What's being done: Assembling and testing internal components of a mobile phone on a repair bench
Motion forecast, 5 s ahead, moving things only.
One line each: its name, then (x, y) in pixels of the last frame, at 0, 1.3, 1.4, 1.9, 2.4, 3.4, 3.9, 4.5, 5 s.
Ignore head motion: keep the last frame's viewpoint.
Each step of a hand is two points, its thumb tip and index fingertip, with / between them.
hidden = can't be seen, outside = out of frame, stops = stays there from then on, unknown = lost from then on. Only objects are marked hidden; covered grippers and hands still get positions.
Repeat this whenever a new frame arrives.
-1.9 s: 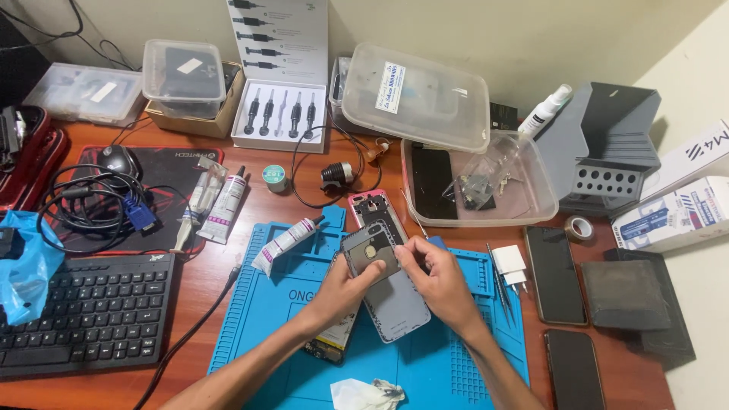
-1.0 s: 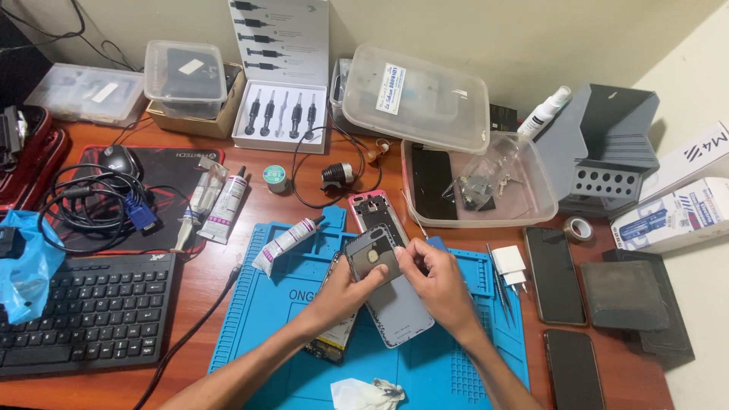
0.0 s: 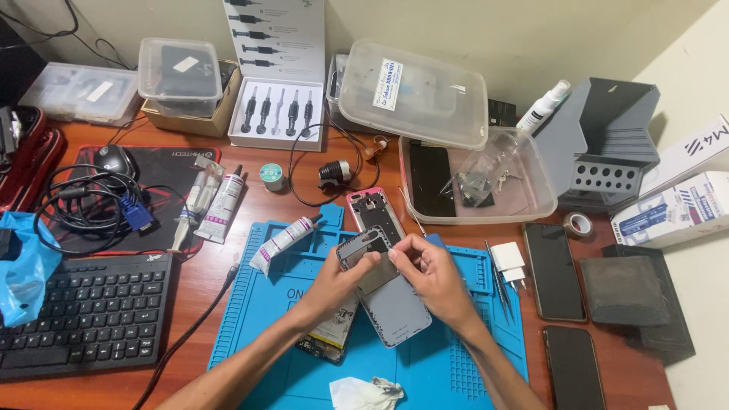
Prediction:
gray phone back cover: (384, 286) (384, 285) (381, 283) (378, 279) (374, 275) (385, 290) (382, 287) (387, 291) (388, 295)
left hand: (377, 254)/(389, 265) (380, 251)/(382, 272) (380, 248)/(377, 270) (379, 241)/(371, 269) (364, 240)/(367, 257) (386, 253)/(387, 278) (380, 250)/(373, 279) (384, 256)/(376, 281) (384, 260)/(381, 285)
right hand: (390, 255)/(384, 261) (390, 256)/(381, 261) (393, 259)/(383, 258) (398, 261)/(380, 246) (409, 246)/(400, 245) (391, 257)/(385, 251) (392, 258)/(383, 253) (392, 255)/(386, 255) (392, 255)/(389, 264)

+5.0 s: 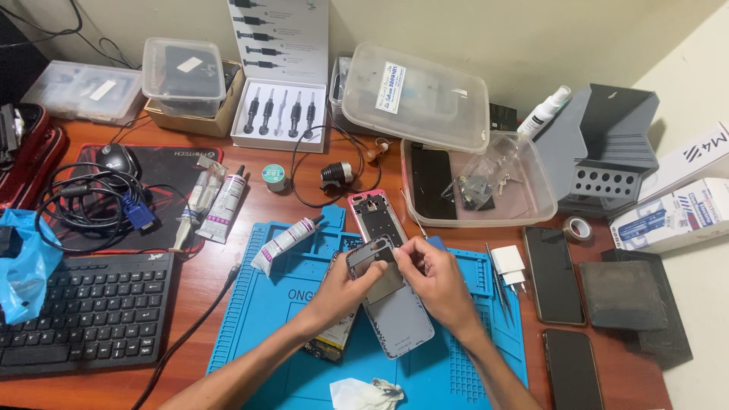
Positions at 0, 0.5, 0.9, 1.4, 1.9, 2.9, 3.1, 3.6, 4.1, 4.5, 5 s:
left hand: (387, 261)/(383, 287) (391, 266)/(383, 290) (388, 256)/(381, 284) (389, 261)/(383, 284) (389, 263)/(383, 285) (393, 272)/(391, 291) (394, 267)/(391, 286) (396, 266)/(393, 285) (396, 274)/(388, 292) stops
right hand: (394, 256)/(391, 266) (393, 251)/(398, 272) (394, 256)/(385, 250) (395, 256)/(388, 261) (394, 254)/(387, 264) (397, 249)/(392, 267) (395, 249)/(389, 261) (395, 250)/(387, 260) (396, 244)/(397, 273) (394, 252)/(390, 270) (397, 252)/(395, 269)

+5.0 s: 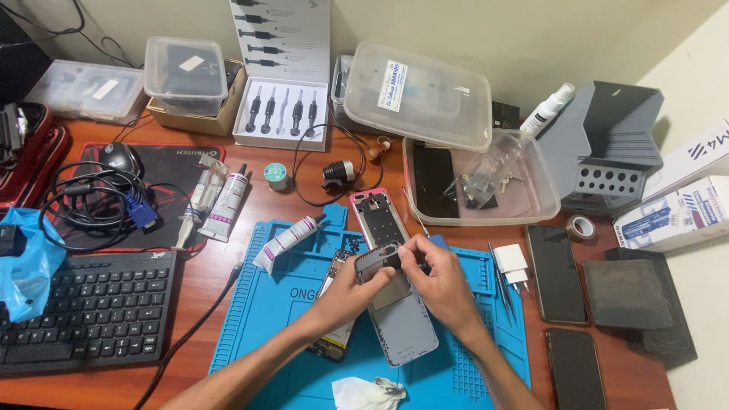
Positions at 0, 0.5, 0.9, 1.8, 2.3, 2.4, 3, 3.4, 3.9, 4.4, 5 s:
gray phone back cover: (395, 303) (398, 306) (390, 305) (389, 300) (392, 303) (392, 304) (391, 306) (390, 317) (377, 307) (347, 290) (342, 287)
left hand: (398, 271)/(388, 292) (398, 267)/(390, 287) (398, 267)/(387, 288) (393, 264)/(381, 286) (398, 266)/(385, 289) (397, 270)/(385, 291) (399, 266)/(383, 287) (404, 284)/(402, 287) (396, 273)/(390, 266) (378, 252)/(388, 289) (369, 246)/(382, 290)
right hand: (399, 250)/(398, 268) (399, 250)/(401, 268) (411, 241)/(398, 246) (395, 247)/(389, 246) (397, 250)/(390, 249) (396, 251)/(391, 251) (395, 250)/(391, 253) (402, 240)/(406, 275) (402, 250)/(397, 245) (392, 258)/(396, 260) (399, 251)/(407, 263)

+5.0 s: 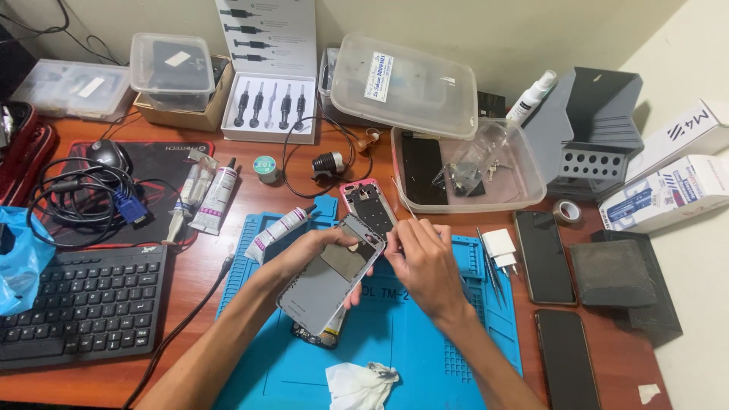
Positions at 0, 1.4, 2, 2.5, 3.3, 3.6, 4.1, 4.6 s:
gray phone back cover: (333, 274) (340, 271) (348, 284) (341, 276) (342, 278) (343, 281) stops
left hand: (358, 234)/(372, 277) (343, 208)/(386, 250) (358, 217)/(399, 263) (343, 208)/(389, 256) (344, 211)/(389, 257) (346, 218)/(394, 259) (358, 229)/(385, 293) (353, 227)/(394, 273)
right hand: (387, 237)/(396, 249) (387, 237)/(382, 235) (387, 234)/(394, 255) (386, 238)/(382, 239) (400, 225)/(386, 238) (387, 240)/(384, 245) (381, 242)/(385, 253) (376, 245)/(375, 250)

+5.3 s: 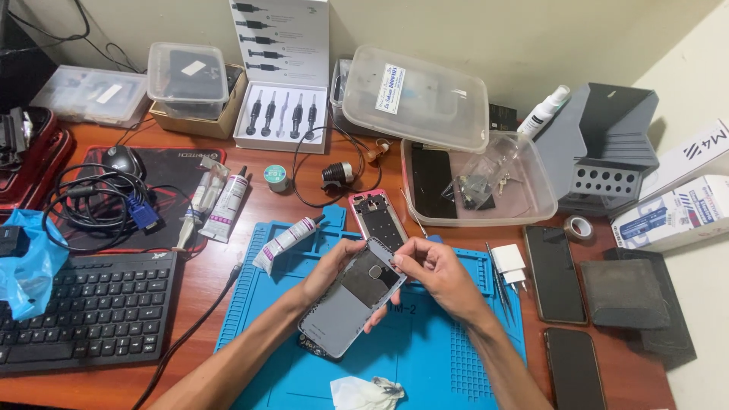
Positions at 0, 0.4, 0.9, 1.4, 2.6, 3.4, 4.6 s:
left hand: (359, 235)/(397, 289) (361, 227)/(397, 285) (363, 248)/(402, 290) (362, 238)/(398, 282) (367, 254)/(399, 298) (356, 242)/(386, 258) (371, 249)/(390, 310)

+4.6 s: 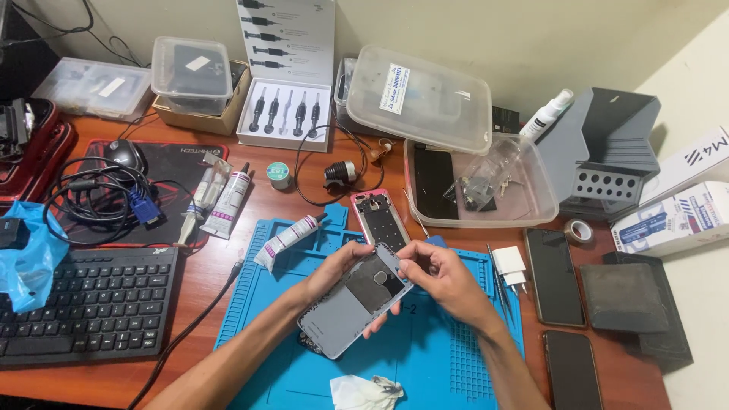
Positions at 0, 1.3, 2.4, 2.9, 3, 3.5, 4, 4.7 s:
gray phone back cover: (355, 301) (355, 301) (346, 292) (338, 273) (343, 276) (360, 302) stops
left hand: (375, 248)/(393, 310) (369, 247)/(401, 290) (369, 231)/(389, 295) (345, 218)/(390, 254) (350, 223)/(393, 259) (372, 253)/(396, 266) (374, 252)/(397, 301) (372, 243)/(393, 267)
right hand: (399, 265)/(392, 269) (388, 265)/(390, 253) (407, 253)/(411, 260) (398, 256)/(404, 258) (410, 243)/(402, 236) (397, 256)/(394, 265) (397, 265)/(384, 255) (396, 259)/(385, 249)

